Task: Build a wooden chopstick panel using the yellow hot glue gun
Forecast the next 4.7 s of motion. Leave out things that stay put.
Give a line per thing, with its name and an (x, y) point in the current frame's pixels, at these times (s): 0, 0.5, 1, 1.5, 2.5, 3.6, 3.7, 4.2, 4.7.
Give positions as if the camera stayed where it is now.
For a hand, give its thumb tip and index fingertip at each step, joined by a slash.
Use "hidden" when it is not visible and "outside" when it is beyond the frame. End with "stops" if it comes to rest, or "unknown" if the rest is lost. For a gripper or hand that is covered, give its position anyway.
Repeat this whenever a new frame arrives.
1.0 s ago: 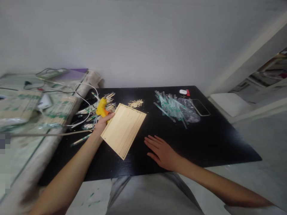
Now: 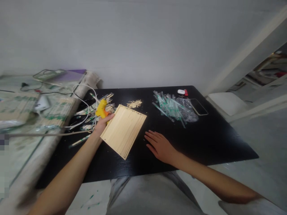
right hand: (148, 145)/(143, 137) (148, 144)/(144, 141) stops

